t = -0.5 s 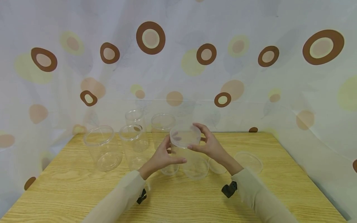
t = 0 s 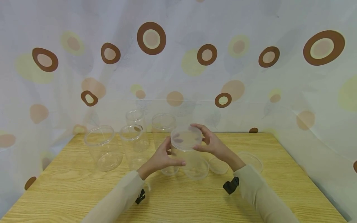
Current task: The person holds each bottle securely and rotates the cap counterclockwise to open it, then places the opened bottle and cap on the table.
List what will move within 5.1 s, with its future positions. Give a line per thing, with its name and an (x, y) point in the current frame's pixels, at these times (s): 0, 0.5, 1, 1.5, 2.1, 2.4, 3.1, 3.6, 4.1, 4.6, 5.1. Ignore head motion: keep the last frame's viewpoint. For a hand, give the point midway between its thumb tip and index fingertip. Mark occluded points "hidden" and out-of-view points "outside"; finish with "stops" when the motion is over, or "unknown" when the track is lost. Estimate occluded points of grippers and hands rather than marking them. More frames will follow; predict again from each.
clear plastic jar: (186, 153) (187, 154) (186, 153) (185, 151) (186, 154) (186, 155) (186, 152) (191, 145) (196, 139) stops
translucent round screw lid: (186, 138) (187, 138) (186, 137) (184, 135) (186, 139) (187, 138) (205, 126) (223, 123) (228, 125) (229, 134) (227, 138)
left hand: (187, 145) (187, 146) (186, 145) (186, 144) (187, 146) (187, 147) (187, 144) (193, 138) (197, 134) stops
right hand: (195, 134) (196, 134) (196, 134) (195, 133) (195, 135) (196, 133) (212, 124) (229, 122) (234, 124) (231, 130) (229, 135)

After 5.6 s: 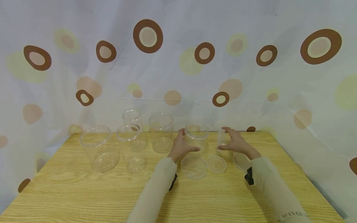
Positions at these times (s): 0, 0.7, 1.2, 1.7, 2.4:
left hand: (197, 137) (195, 138) (195, 139) (193, 138) (193, 129)
right hand: (222, 136) (217, 140) (217, 143) (219, 143) (223, 133)

